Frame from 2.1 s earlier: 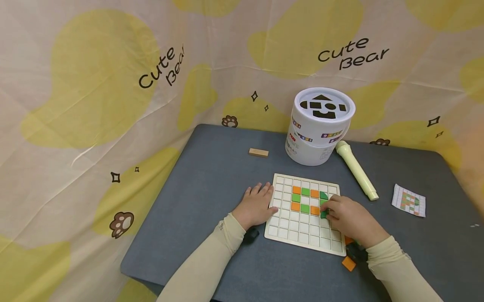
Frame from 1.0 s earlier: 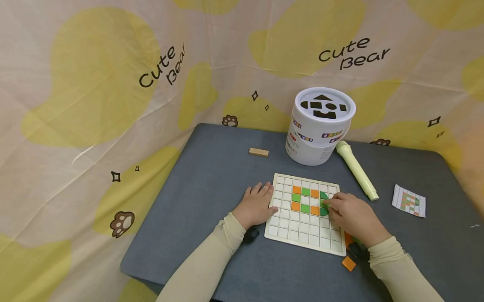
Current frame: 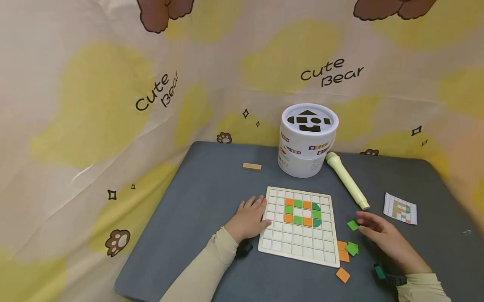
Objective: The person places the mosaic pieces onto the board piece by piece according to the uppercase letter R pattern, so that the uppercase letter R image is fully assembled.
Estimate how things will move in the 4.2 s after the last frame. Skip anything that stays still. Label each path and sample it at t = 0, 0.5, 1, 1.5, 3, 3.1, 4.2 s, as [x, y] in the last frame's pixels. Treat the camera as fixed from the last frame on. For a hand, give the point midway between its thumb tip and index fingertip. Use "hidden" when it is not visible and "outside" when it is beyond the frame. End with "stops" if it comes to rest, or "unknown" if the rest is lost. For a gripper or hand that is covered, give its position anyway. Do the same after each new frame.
green square tile: [352, 225] [354, 225] [330, 226] [287, 227] stops
orange square tile: [342, 246] [342, 246] hidden hidden [346, 239] [346, 239] [297, 229]
right hand: [354, 221] [347, 228] [328, 229] [287, 234] [344, 243] [344, 243] [296, 236]

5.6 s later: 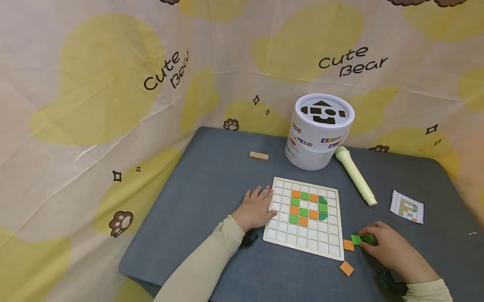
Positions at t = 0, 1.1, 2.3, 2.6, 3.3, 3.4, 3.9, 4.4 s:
orange square tile: [348, 245] [348, 244] [292, 229] stops
green square tile: [368, 239] hidden [369, 239] [369, 239] [369, 239] [369, 239] [369, 238] [307, 237]
right hand: [356, 242] [348, 249] [292, 234] [292, 237] [359, 233] [362, 238] [363, 238] [307, 244]

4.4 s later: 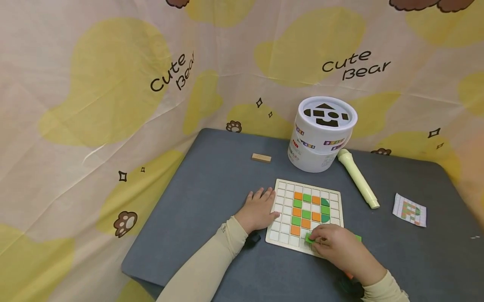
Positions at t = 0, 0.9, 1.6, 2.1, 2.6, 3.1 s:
green square tile: [309, 238] [294, 240] stops
green square tile: [358, 238] [352, 239] [316, 237] stops
right hand: [309, 245] [339, 236] [315, 243] [313, 245] [329, 249] [344, 270]

